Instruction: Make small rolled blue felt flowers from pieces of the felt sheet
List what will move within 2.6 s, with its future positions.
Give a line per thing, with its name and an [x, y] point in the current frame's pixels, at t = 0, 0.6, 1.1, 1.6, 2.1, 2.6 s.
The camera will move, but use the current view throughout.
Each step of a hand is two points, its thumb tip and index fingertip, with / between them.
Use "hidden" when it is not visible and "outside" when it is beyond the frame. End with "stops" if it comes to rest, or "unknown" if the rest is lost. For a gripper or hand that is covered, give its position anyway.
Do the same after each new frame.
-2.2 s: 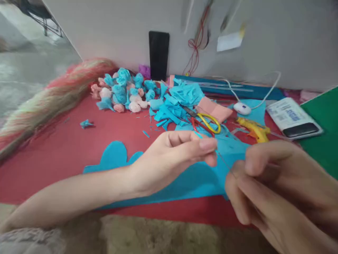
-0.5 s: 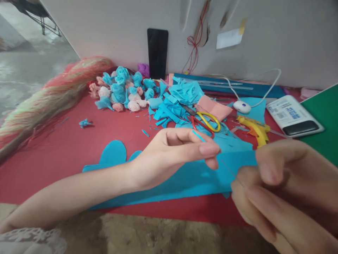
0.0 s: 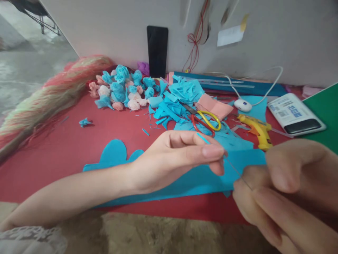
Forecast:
thin wire with blue-wrapped tip: [234, 169] [237, 173] [236, 174] [226, 154] [219, 167] [227, 174]
left hand: [232, 149]/[221, 168] [231, 151]/[226, 168] [233, 157]/[222, 168] [212, 157]/[208, 160] [201, 153]/[193, 167] [206, 150]/[194, 172]

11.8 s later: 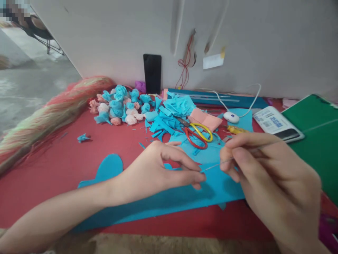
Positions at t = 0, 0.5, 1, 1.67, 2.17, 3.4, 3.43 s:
thin wire with blue-wrapped tip: [228, 161] [235, 138] [247, 158] [265, 154] [249, 182] [230, 188] [230, 191]
left hand: [206, 179]/[204, 189] [199, 154]/[194, 153] [201, 166]/[218, 164] [211, 185]/[223, 177] [204, 177]/[210, 170] unknown
right hand: [235, 145]/[229, 145] [247, 137]/[243, 131] [270, 157]/[254, 159] [271, 148]/[250, 158] unknown

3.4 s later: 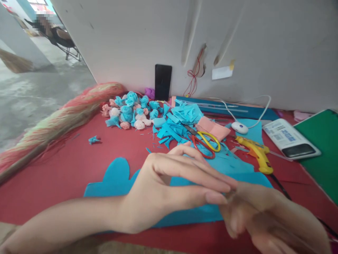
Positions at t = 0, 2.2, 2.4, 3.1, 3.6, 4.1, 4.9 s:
thin wire with blue-wrapped tip: [254, 210] hidden [273, 222] [256, 202] hidden hidden hidden

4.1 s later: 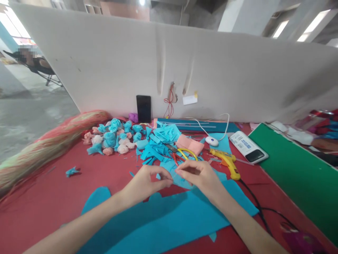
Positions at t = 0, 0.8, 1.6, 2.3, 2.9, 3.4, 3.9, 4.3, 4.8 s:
left hand: [171, 181]/[172, 185] [153, 208]/[153, 214] [149, 205]/[152, 213] [148, 192]/[155, 191] [137, 192]/[144, 188] [139, 195]/[142, 196] [137, 193]/[141, 199] [136, 195]/[141, 200] [137, 196]/[140, 198]
right hand: [175, 170]/[177, 175] [164, 208]/[159, 222] [162, 208]/[155, 218] [179, 183]/[177, 190] [175, 225]/[159, 204] [177, 229]/[160, 206] stops

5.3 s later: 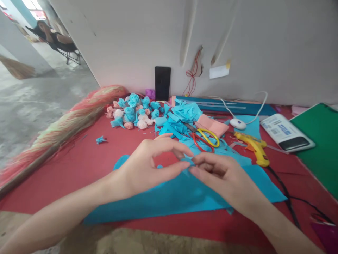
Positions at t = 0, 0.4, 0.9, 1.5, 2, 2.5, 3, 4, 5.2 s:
small blue felt petal: [188, 161] [211, 157] [206, 157] [204, 162] [208, 159] [204, 160] [202, 160] [213, 152] [219, 161]
left hand: [187, 166]/[193, 159] [213, 158]/[213, 162] [208, 154]/[208, 156] [205, 160]/[207, 166] [210, 165]/[212, 164] [207, 162]/[205, 172] [207, 164]/[204, 168] [203, 157]/[213, 162] [211, 163]/[224, 173]
right hand: [187, 167]/[187, 172] [211, 165]/[208, 162] [212, 181]/[201, 171] [208, 189]/[214, 198] [215, 178]/[212, 192] [208, 184]/[212, 193] [207, 181]/[205, 196] [211, 161]/[207, 184] [207, 170]/[206, 200]

